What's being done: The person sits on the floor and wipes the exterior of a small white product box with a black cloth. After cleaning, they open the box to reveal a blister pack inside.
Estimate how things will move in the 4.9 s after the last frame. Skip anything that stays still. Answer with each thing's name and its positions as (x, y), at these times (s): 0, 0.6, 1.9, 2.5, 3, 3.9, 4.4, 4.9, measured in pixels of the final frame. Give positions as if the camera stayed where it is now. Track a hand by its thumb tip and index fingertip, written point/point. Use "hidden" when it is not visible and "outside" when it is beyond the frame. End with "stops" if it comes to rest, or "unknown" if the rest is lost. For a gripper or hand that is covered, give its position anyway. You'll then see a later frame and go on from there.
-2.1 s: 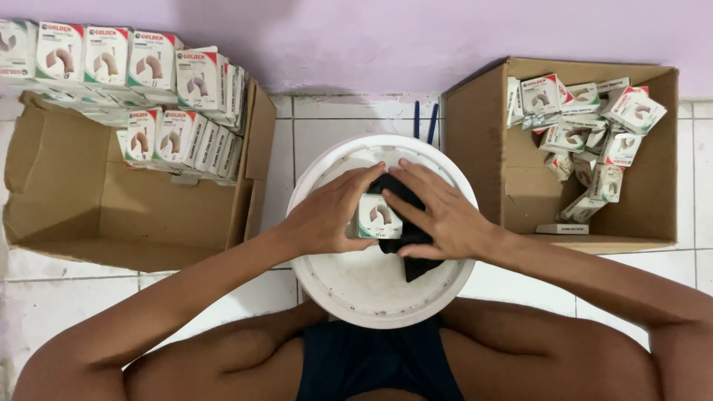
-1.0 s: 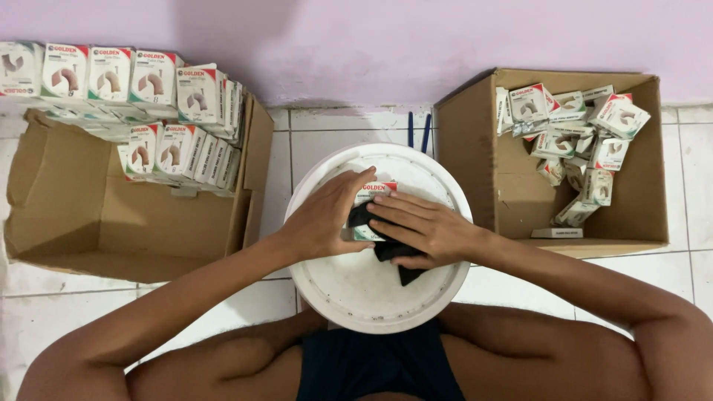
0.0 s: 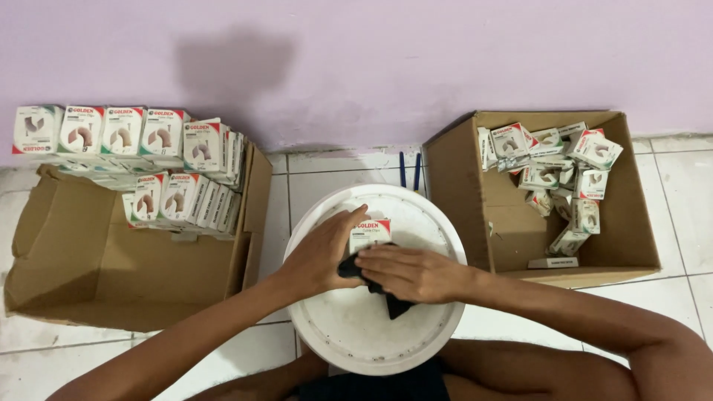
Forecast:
black cloth: (388, 281) (381, 272) (387, 267) (386, 268) (383, 275) (388, 266) stops
right hand: (380, 288)/(360, 274) (373, 278)/(361, 262) (374, 267)/(364, 247) (373, 270)/(362, 251) (369, 286)/(356, 267) (374, 264)/(364, 247) (370, 276)/(361, 260) (373, 266)/(363, 248)

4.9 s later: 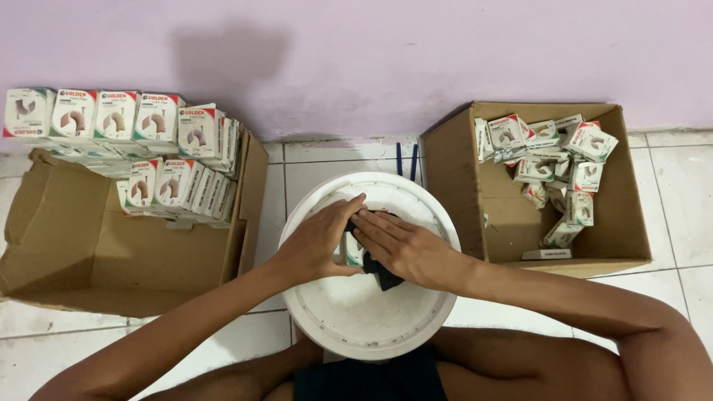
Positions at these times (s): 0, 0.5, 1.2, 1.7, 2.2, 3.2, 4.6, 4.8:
black cloth: (381, 252) (381, 253) (379, 253) (384, 266) (378, 268) (374, 261) stops
right hand: (368, 252)/(358, 234) (369, 253)/(360, 235) (368, 254)/(358, 239) (372, 262)/(364, 247) (364, 277)/(356, 263) (362, 270)/(354, 253) (374, 283)/(349, 261) (369, 259)/(361, 237)

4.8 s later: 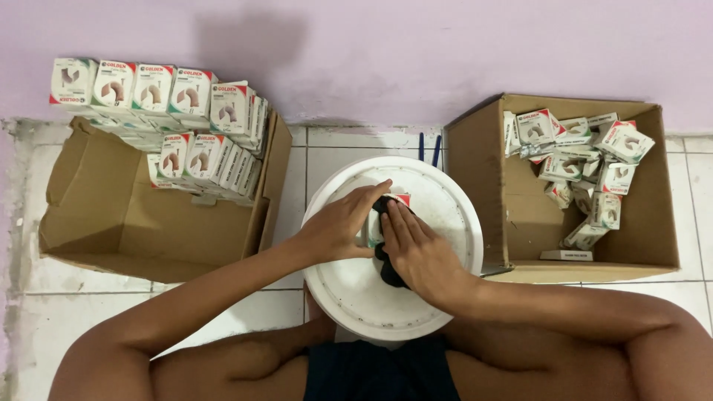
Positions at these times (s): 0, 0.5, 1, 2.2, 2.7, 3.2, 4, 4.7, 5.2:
small white product box: (385, 222) (387, 218) (372, 215) (371, 222) (370, 222) (371, 217) (374, 211) (383, 208) (376, 214)
black cloth: (391, 243) (392, 238) (375, 243) (388, 227) (388, 227) (387, 220) (385, 229) (400, 227) (374, 234)
left hand: (373, 251)/(391, 185) (372, 250)/(385, 180) (370, 256)/(374, 173) (376, 256)/(374, 162) (372, 258)/(372, 166) (377, 255)/(372, 165) (360, 237)/(371, 194) (372, 227)/(383, 187) (371, 231)/(377, 193)
right hand: (389, 242)/(384, 219) (393, 239)/(390, 214) (371, 254)/(360, 229) (374, 269)/(367, 202) (368, 268)/(364, 204) (380, 236)/(378, 182) (393, 219)/(369, 197) (415, 203)/(403, 168) (375, 236)/(357, 215)

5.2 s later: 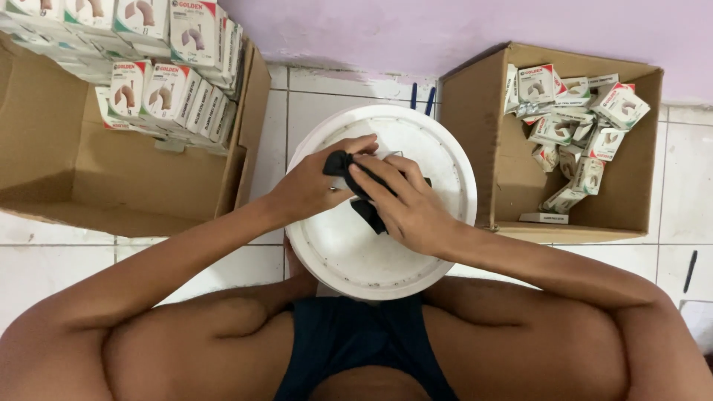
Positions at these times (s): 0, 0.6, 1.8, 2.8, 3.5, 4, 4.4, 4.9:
small white product box: (373, 169) (374, 163) (363, 155) (367, 157) (366, 158) (369, 158) (364, 145) (367, 143)
black cloth: (371, 192) (369, 178) (377, 179) (376, 173) (383, 172) (393, 181) stops
left hand: (367, 187)/(375, 145) (357, 174)/(360, 143) (356, 167)/(356, 140) (357, 162)/(356, 149) (358, 166)/(362, 145) (357, 164)/(371, 134) (356, 159)/(359, 136) (358, 159)/(358, 135)
right hand: (371, 194)/(353, 169) (371, 179)/(353, 150) (386, 169)/(363, 139) (385, 174)/(363, 143) (393, 164)/(375, 133) (404, 169)/(400, 127) (400, 162)/(388, 118) (400, 159)/(394, 115)

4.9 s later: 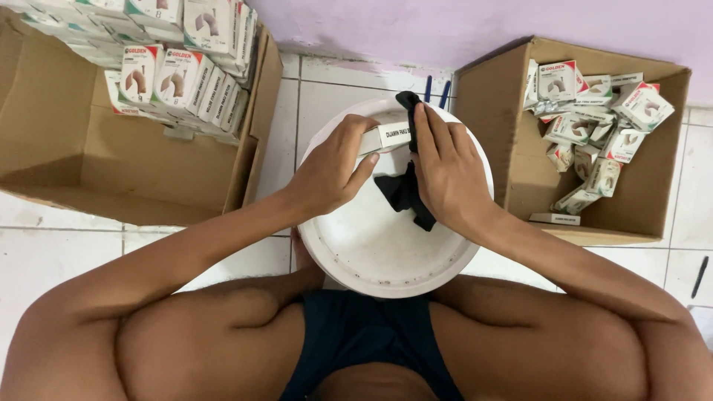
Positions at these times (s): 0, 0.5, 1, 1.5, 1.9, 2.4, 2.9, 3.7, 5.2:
small white product box: (387, 137) (384, 139) (376, 133) (378, 124) (387, 158) (386, 156) (388, 151) (395, 159) (388, 168)
black cloth: (409, 173) (407, 171) (397, 163) (412, 173) (421, 208) (423, 184) (423, 187) (423, 183) (417, 195)
left hand: (377, 153)/(377, 128) (373, 154)/(378, 132) (367, 148)/(367, 128) (362, 134)/(356, 99) (379, 167)/(388, 118) (380, 160)/(388, 128) (379, 183)/(392, 125) (375, 185)/(385, 118) (377, 206)/(395, 125)
right hand: (419, 154)/(416, 108) (419, 148)/(406, 114) (407, 161)/(390, 135) (406, 175)/(390, 158) (428, 188)/(406, 177) (421, 170)/(404, 155) (409, 197)/(401, 186) (386, 208)/(373, 191) (387, 255)/(364, 198)

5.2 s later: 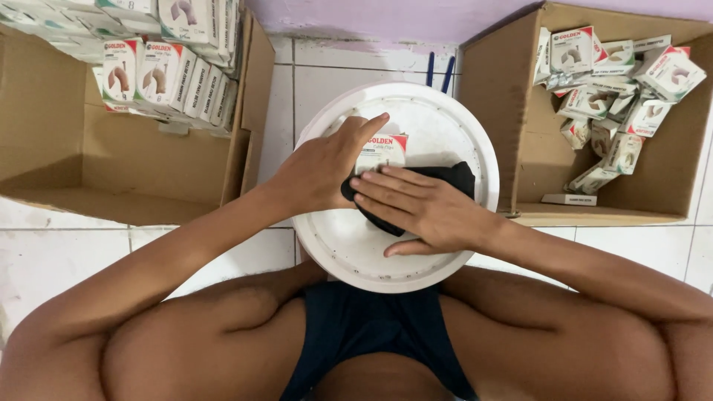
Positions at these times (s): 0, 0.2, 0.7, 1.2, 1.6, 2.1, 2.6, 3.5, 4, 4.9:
black cloth: (412, 193) (407, 180) (421, 179) (420, 175) (424, 174) (430, 180) (422, 188) (430, 177) (435, 175) (437, 209)
right hand: (381, 257)/(356, 198) (379, 219)/(381, 143) (394, 185)/(377, 149) (384, 205)/(364, 160) (401, 210)/(381, 157) (394, 219)/(373, 182) (390, 228)/(365, 194) (398, 192)/(381, 156) (402, 187)/(389, 147) (426, 201)/(420, 185)

